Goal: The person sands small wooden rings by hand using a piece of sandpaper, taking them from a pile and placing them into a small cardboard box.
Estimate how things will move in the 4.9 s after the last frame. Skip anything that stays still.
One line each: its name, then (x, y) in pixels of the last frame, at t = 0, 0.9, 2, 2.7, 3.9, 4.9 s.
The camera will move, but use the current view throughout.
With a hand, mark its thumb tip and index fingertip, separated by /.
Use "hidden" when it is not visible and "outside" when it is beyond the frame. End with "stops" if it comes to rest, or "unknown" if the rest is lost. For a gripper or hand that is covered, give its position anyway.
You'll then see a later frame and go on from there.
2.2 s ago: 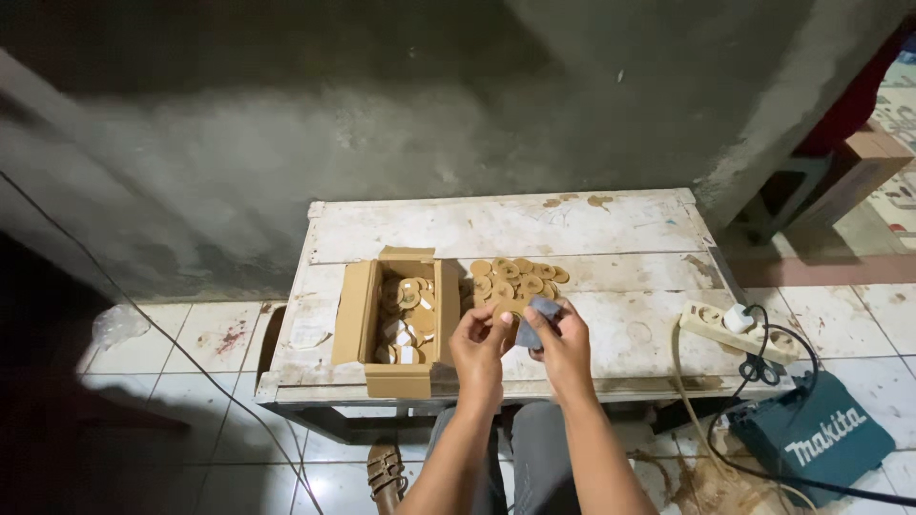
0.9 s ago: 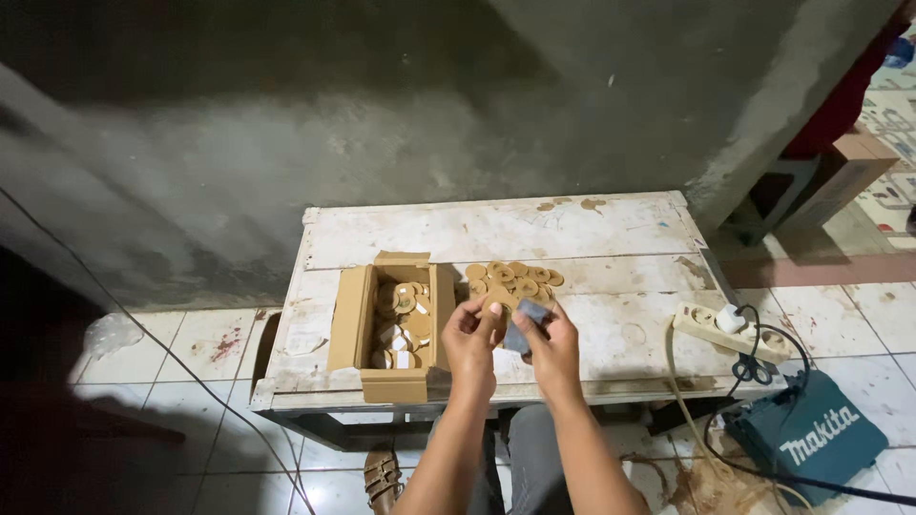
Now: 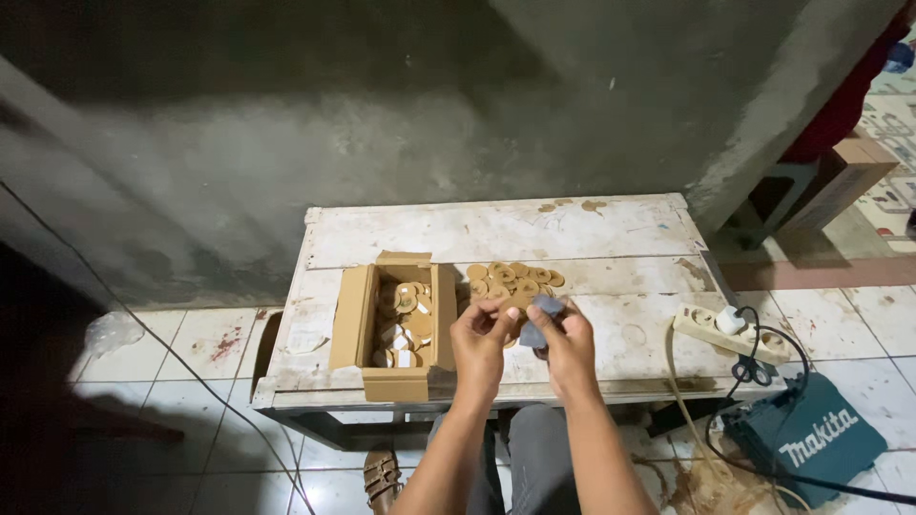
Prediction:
gray folded sandpaper: (540, 320) (536, 317) (535, 323) (534, 319) (551, 304) (535, 322)
right hand: (529, 302)/(540, 313) (523, 300)/(535, 313) (522, 314)/(538, 328) (525, 314)/(544, 301) (538, 292)/(550, 289) (518, 314)/(532, 306)

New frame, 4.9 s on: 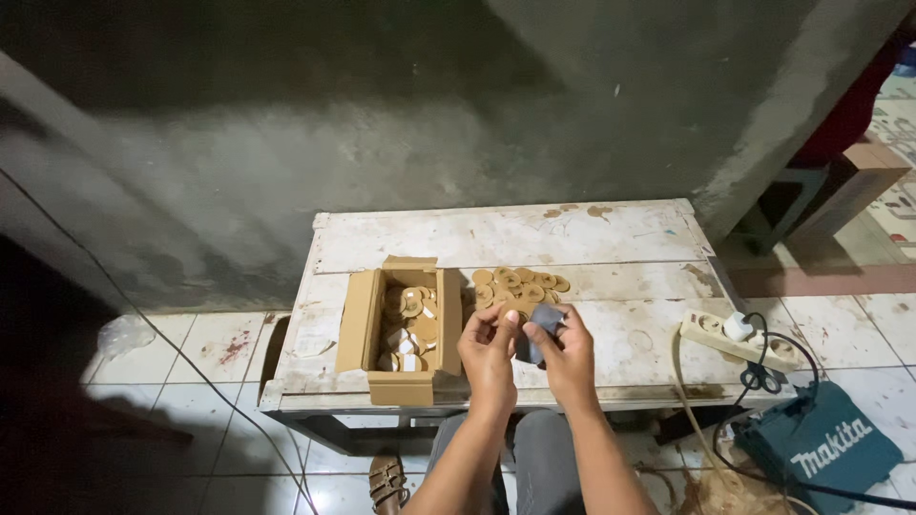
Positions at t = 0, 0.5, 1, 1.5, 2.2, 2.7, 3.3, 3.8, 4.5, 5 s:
gray folded sandpaper: (540, 328) (532, 317) (538, 314) (538, 319) (544, 322) (550, 321) (546, 331) (554, 320) (552, 320) (559, 323)
left hand: (517, 309)/(508, 303) (508, 309)/(503, 307) (514, 314)/(509, 311) (510, 308)/(503, 301) (515, 313)/(505, 305) (527, 320)/(519, 311) (521, 314)/(513, 304) (534, 319)/(525, 307) stops
right hand: (523, 320)/(537, 311) (516, 306)/(527, 298) (523, 303)/(534, 297) (523, 307)/(532, 306) (529, 312)/(537, 315) (534, 308)/(542, 313) (530, 313)/(541, 323) (540, 308)/(549, 307) (534, 305)/(545, 311) (542, 307)/(553, 314)

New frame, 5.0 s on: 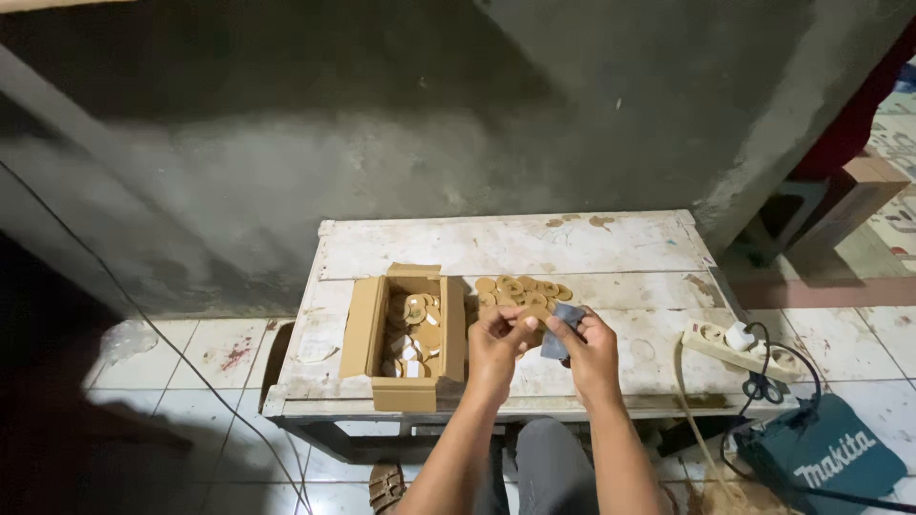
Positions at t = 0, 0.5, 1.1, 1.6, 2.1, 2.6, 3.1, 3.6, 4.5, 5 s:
gray folded sandpaper: (563, 328) (560, 327) (548, 329) (550, 320) (546, 332) (555, 328) (552, 325) (546, 337) (555, 327) (551, 327)
left hand: (537, 317)/(528, 309) (531, 311)/(524, 303) (512, 310)/(527, 325) (514, 310)/(532, 326) (509, 311)/(524, 336) (513, 319)/(534, 326) (513, 317)/(530, 333) (509, 319)/(529, 328) (519, 319)/(533, 340) (515, 312)/(528, 333)
right hand: (545, 312)/(556, 319) (549, 317)/(550, 326) (537, 317)/(543, 316) (538, 310)/(549, 307) (531, 323)/(539, 318) (542, 315)/(551, 306) (540, 315)/(549, 305) (530, 329)/(541, 316) (546, 315)/(552, 306) (542, 314)/(547, 306)

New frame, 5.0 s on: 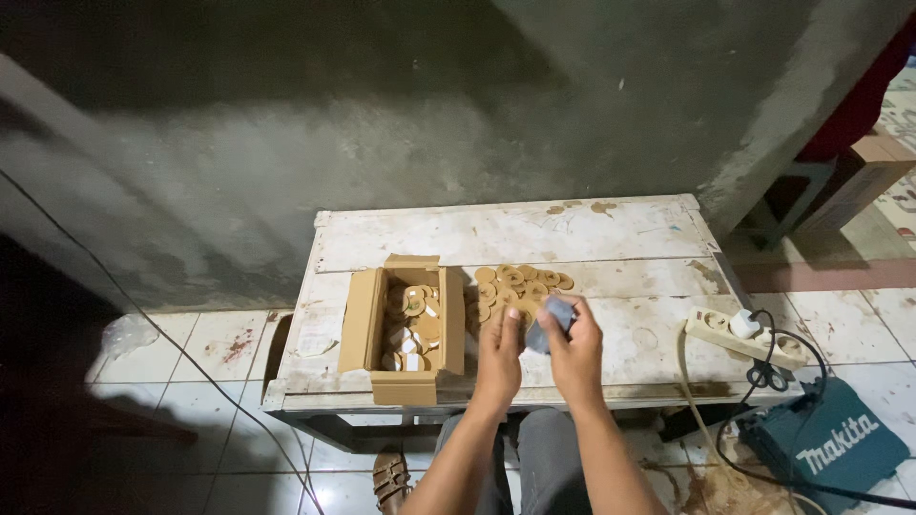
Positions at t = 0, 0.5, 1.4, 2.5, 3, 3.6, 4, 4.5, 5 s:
gray folded sandpaper: (551, 320) (562, 322) (566, 323) (547, 347) (549, 335) (547, 340) (552, 332) (541, 339) (554, 341)
left hand: (514, 305)/(527, 327) (532, 313)/(540, 342) (534, 313)/(531, 345) (511, 310)/(526, 332) (513, 311)/(532, 330) (506, 307)/(525, 323) (513, 311)/(530, 327) (506, 313)/(525, 328) (521, 315)/(531, 341)
right hand: (541, 307)/(546, 299) (550, 308)/(552, 300) (552, 310)/(554, 311) (528, 338)/(534, 299) (535, 320)/(540, 281) (535, 320)/(529, 296) (540, 312)/(536, 285) (525, 329)/(524, 303) (541, 333)/(539, 315)

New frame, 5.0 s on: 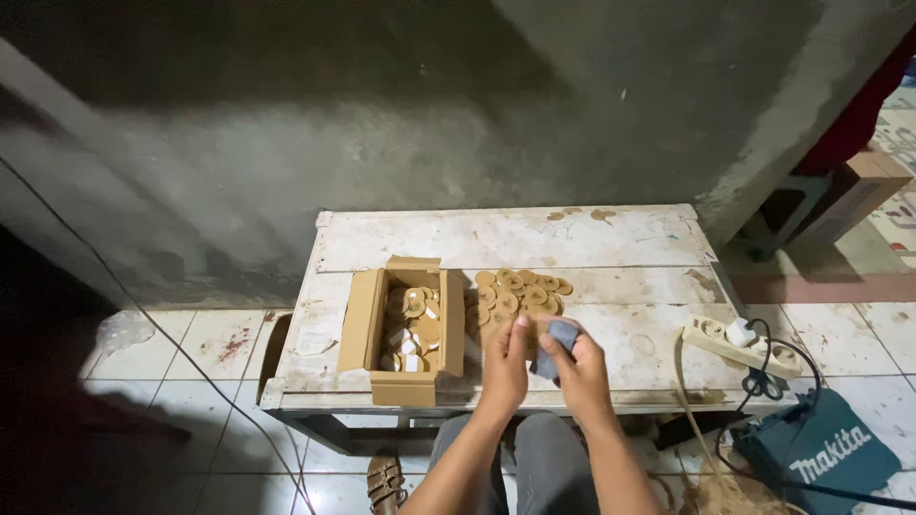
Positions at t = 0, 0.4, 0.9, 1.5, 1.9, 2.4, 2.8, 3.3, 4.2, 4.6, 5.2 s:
gray folded sandpaper: (555, 345) (554, 340) (554, 339) (557, 327) (560, 326) (562, 338) (558, 354) (575, 338) (562, 346) (566, 341) (554, 335)
left hand: (523, 318)/(532, 344) (518, 317)/(533, 337) (522, 311)/(539, 324) (520, 311)/(539, 321) (519, 317)/(535, 330) (519, 311)/(532, 336) (528, 310)/(531, 343) (523, 308)/(523, 340) (518, 318)/(531, 341) (523, 318)/(534, 345) (505, 314)/(527, 324)
right hand: (542, 336)/(541, 319) (540, 324)/(536, 314) (542, 327)/(538, 314) (543, 318)/(540, 304) (550, 315)/(545, 306) (553, 326)/(545, 316) (544, 342)/(541, 324) (556, 326)/(567, 318) (544, 333)/(550, 337) (548, 328)/(550, 329) (535, 324)/(538, 322)

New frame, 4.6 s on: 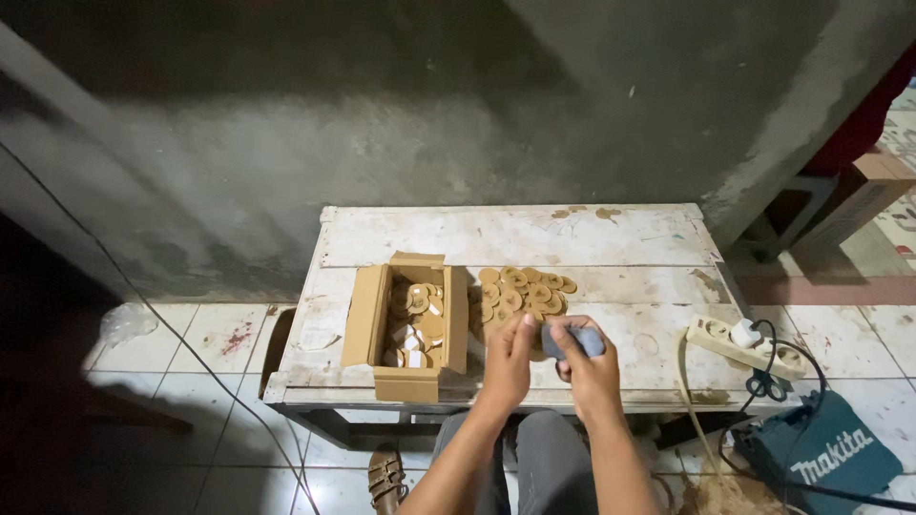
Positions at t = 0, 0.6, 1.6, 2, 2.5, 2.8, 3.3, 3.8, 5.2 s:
small wooden ring: (535, 336) (521, 325) (524, 331) (523, 332) (531, 337) (526, 342) (538, 352) (532, 350) (531, 334)
left hand: (530, 316)/(540, 343) (511, 312)/(533, 323) (512, 309)/(526, 338) (514, 311)/(532, 337) (524, 322)/(531, 347) (515, 322)/(511, 348) (533, 332)/(521, 363) (528, 332)/(516, 357) (530, 312)/(536, 339)
right hand: (554, 327)/(557, 328) (541, 322)/(545, 321) (536, 319)/(542, 318) (533, 330)/(538, 330) (548, 327)/(548, 332) (547, 338)/(553, 344) (554, 334)/(555, 340) (547, 331)/(550, 339) (543, 315)/(545, 320)

